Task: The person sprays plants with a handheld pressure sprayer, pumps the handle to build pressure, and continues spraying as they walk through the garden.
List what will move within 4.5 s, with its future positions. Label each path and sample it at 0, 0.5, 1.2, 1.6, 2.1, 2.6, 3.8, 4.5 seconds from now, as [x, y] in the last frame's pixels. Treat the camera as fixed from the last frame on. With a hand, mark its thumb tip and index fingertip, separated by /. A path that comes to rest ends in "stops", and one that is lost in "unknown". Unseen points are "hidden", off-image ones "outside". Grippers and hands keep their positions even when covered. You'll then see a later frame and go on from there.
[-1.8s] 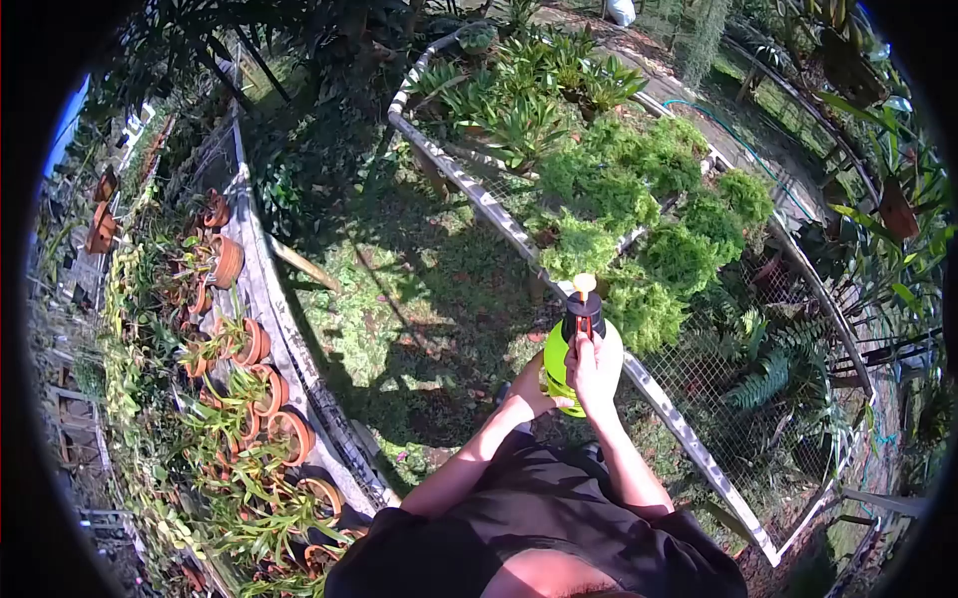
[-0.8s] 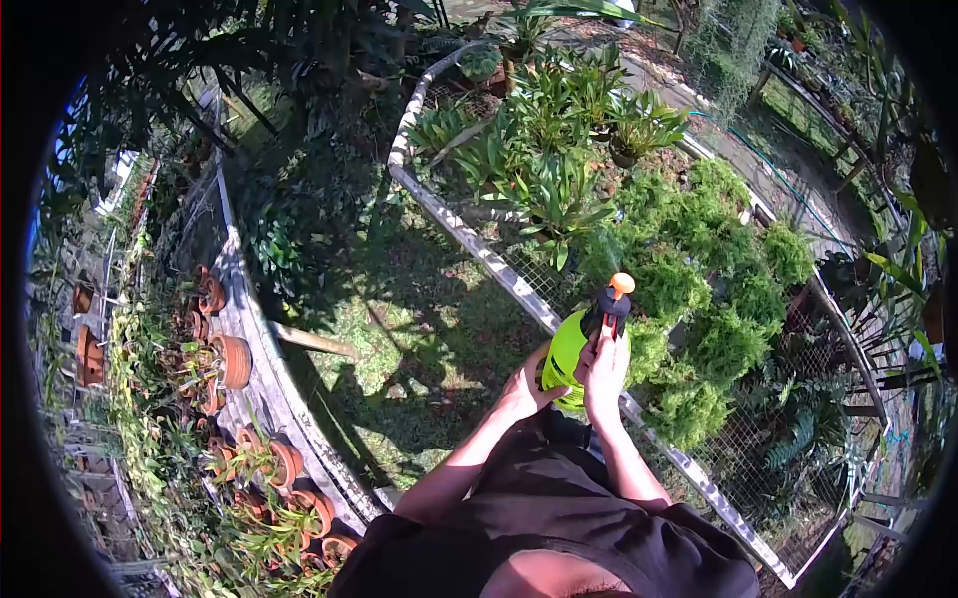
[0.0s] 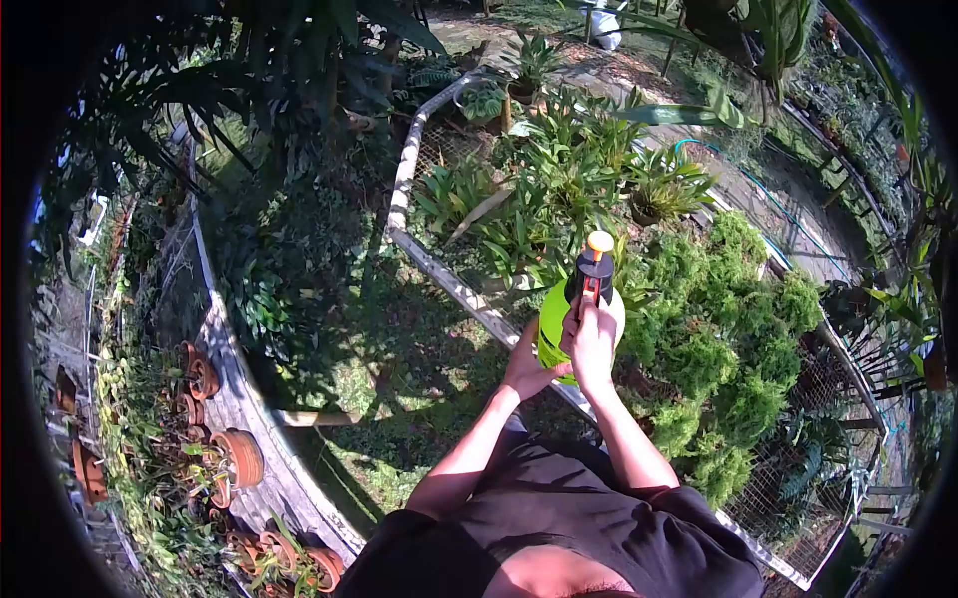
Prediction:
lime green handheld pressure sprayer: [581, 315] [503, 237] [490, 240] [485, 272] [508, 307] [510, 321] [519, 389] [512, 440]
left hand: [576, 368]/[541, 315] [498, 296]/[480, 247] [484, 296]/[474, 247] [471, 321]/[463, 273] [491, 354]/[496, 307] [491, 369]/[499, 325] [487, 425]/[510, 373] [477, 469]/[503, 424]
right hand: [585, 298]/[577, 310] [501, 211]/[491, 224] [496, 219]/[484, 229] [477, 252]/[474, 264] [521, 286]/[506, 293] [522, 300]/[508, 309] [535, 377]/[525, 385] [530, 434]/[519, 440]

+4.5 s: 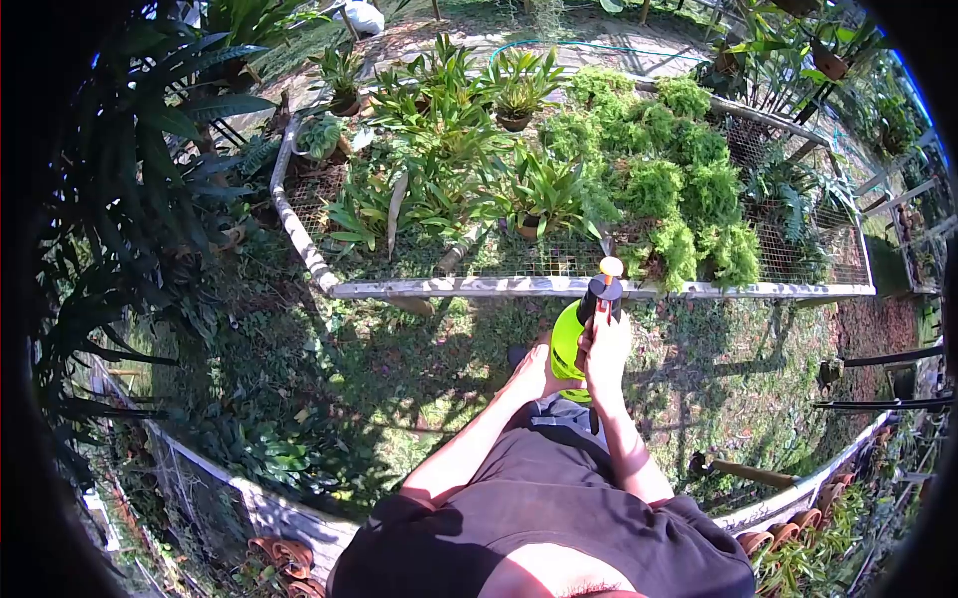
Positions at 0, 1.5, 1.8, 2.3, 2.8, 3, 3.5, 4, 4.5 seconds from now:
lime green handheld pressure sprayer: [588, 335] [579, 324] [566, 318] [593, 312] [583, 294] [544, 260] [561, 232] [623, 215] [690, 232]
left hand: [582, 387]/[565, 337] [582, 372]/[561, 329] [580, 368]/[556, 319] [590, 364]/[566, 300] [581, 352]/[557, 295] [560, 314]/[528, 261] [579, 289]/[542, 239] [643, 265]/[596, 232] [707, 272]/[667, 238]
right hand: [601, 310]/[597, 324] [582, 305]/[583, 299] [569, 305]/[571, 300] [615, 290]/[606, 297] [586, 278]/[593, 269] [543, 255]/[547, 256] [562, 209]/[564, 232] [629, 194]/[628, 205] [690, 211]/[697, 225]

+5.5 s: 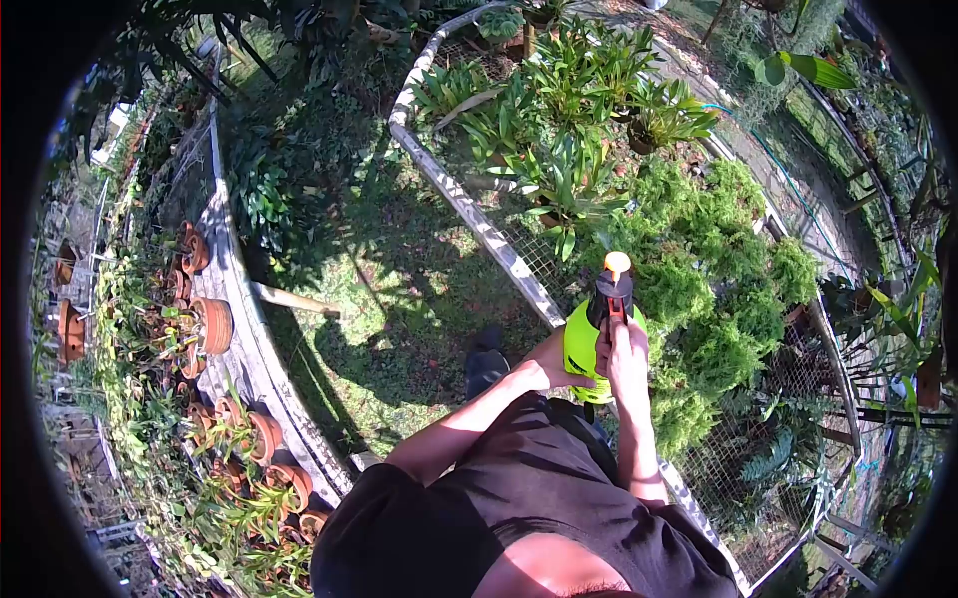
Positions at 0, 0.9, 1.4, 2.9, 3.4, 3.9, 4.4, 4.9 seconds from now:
lime green handheld pressure sprayer: [603, 333] [593, 315] [623, 377] [521, 270] [543, 215] [547, 283] [569, 452] [547, 593]
left hand: [593, 387]/[594, 328] [580, 370]/[571, 304] [603, 420]/[612, 379] [515, 322]/[498, 266] [516, 262]/[519, 207] [515, 270]/[517, 281] [560, 441]/[542, 440] [548, 593]/[564, 585]
right hand: [616, 314]/[606, 332] [614, 303]/[604, 321] [638, 354]/[633, 366] [530, 255]/[523, 263] [551, 187]/[533, 202] [511, 286]/[544, 273] [522, 450]/[554, 436] outside

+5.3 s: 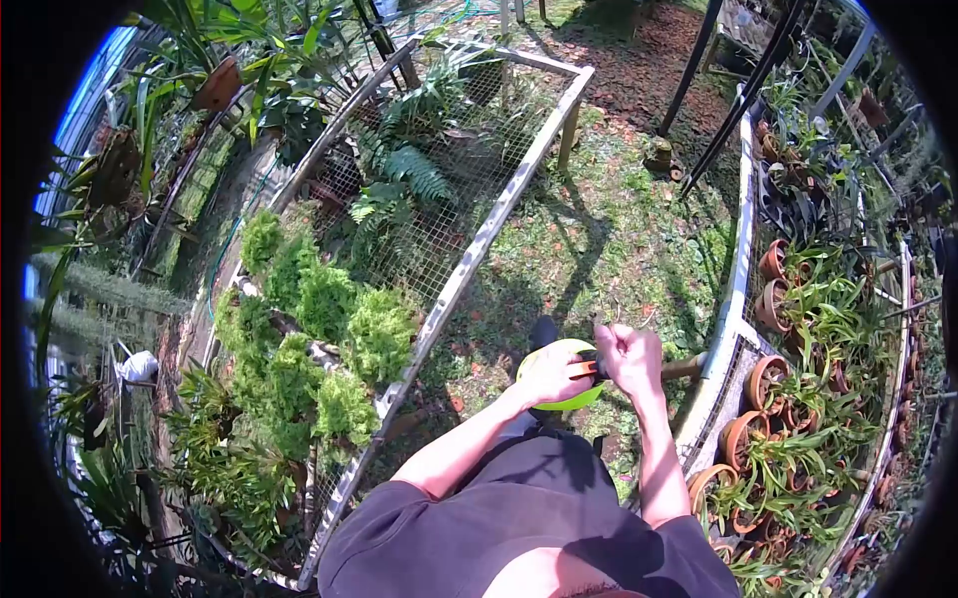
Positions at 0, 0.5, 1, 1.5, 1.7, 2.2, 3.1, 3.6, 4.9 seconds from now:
lime green handheld pressure sprayer: [564, 375] [586, 195] [610, 131] [654, 50] [647, 39] outside outside outside outside
left hand: [587, 381]/[588, 368] [602, 223]/[595, 223] [627, 144]/[618, 144] [657, 71]/[651, 64] [653, 49]/[650, 45] [633, 13]/[624, 17] outside outside outside
right hand: [601, 327]/[617, 353] [630, 129]/[634, 162] [629, 97]/[635, 113] [659, 17]/[666, 28] [648, 13]/[655, 26] outside outside outside outside

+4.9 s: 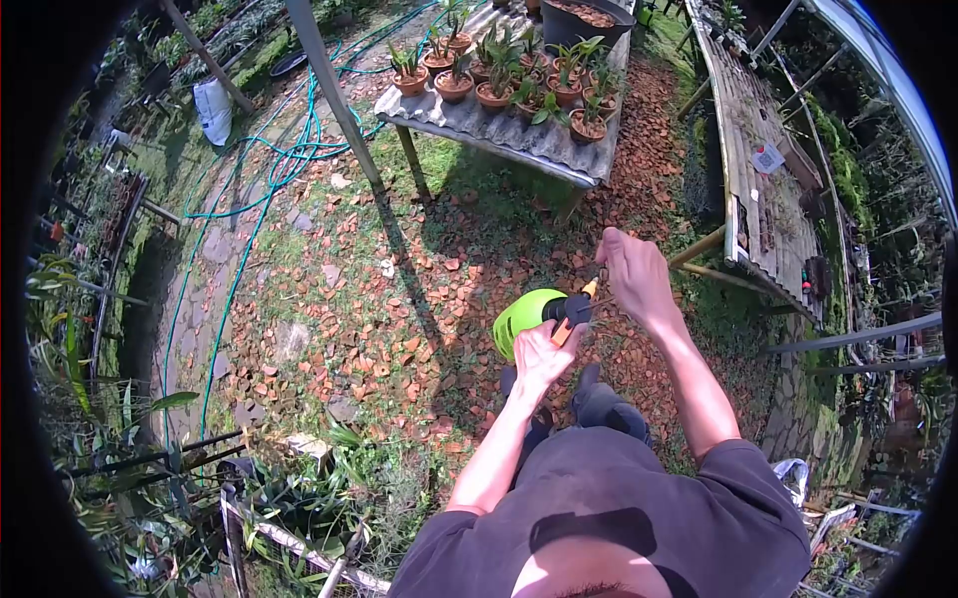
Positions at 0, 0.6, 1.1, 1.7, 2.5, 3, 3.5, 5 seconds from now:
lime green handheld pressure sprayer: [542, 321] [583, 278] [668, 231] [663, 228] [659, 235] [673, 229] [642, 235] [548, 181]
left hand: [584, 328]/[560, 343] [611, 291]/[587, 306] [675, 239]/[677, 243] [672, 230]/[672, 239] [667, 231]/[666, 239] [675, 225]/[677, 234] [642, 228]/[645, 241] [540, 176]/[551, 186]
right hand: [608, 226]/[606, 263] [646, 191]/[639, 226] [698, 199]/[683, 218] [690, 225]/[675, 244] [677, 228]/[666, 238] [674, 230]/[666, 237] [654, 231]/[643, 237] [552, 174]/[548, 181]

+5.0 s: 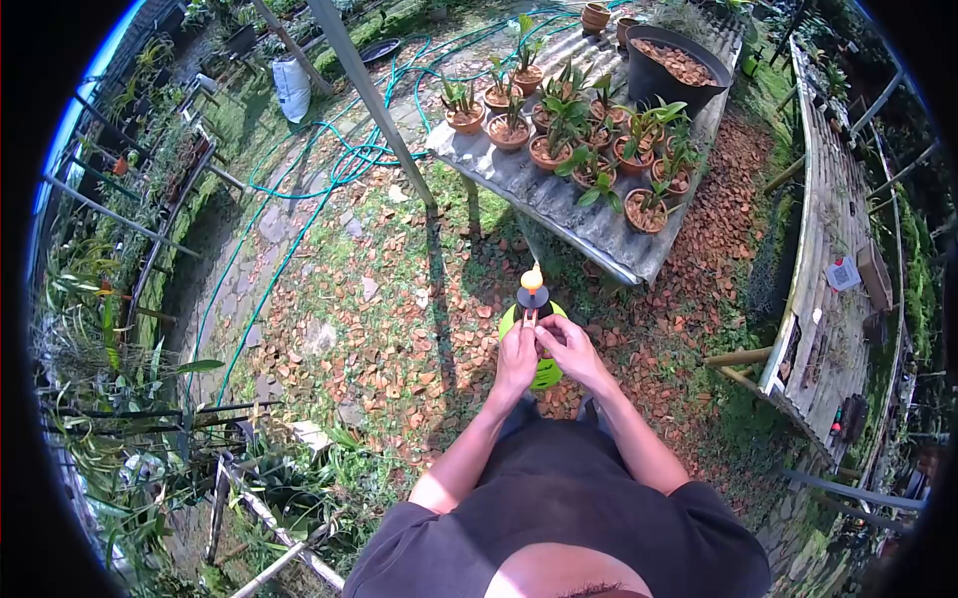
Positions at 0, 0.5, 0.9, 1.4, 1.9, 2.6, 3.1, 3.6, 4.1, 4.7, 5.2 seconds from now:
lime green handheld pressure sprayer: [533, 332] [497, 289] [522, 255] [550, 264] [593, 277] [484, 215] [455, 215] [373, 216] [304, 195] [247, 247] [233, 239]
left hand: [527, 324]/[538, 335] [501, 278]/[507, 292] [522, 243]/[528, 259] [552, 249]/[558, 264] [601, 273]/[600, 283] [483, 213]/[490, 223] [459, 206]/[466, 217] [380, 213]/[388, 231] [321, 182]/[323, 197] [256, 223]/[258, 234] [228, 213]/[231, 222]
right hand: [536, 330]/[535, 330] [509, 286]/[507, 287] [529, 250]/[528, 254] [557, 255]/[557, 260] [605, 279]/[602, 284] [489, 220]/[491, 223] [463, 214]/[466, 220] [386, 200]/[396, 203] [293, 156]/[308, 162] [226, 195]/[248, 195] [206, 215]/[223, 211]

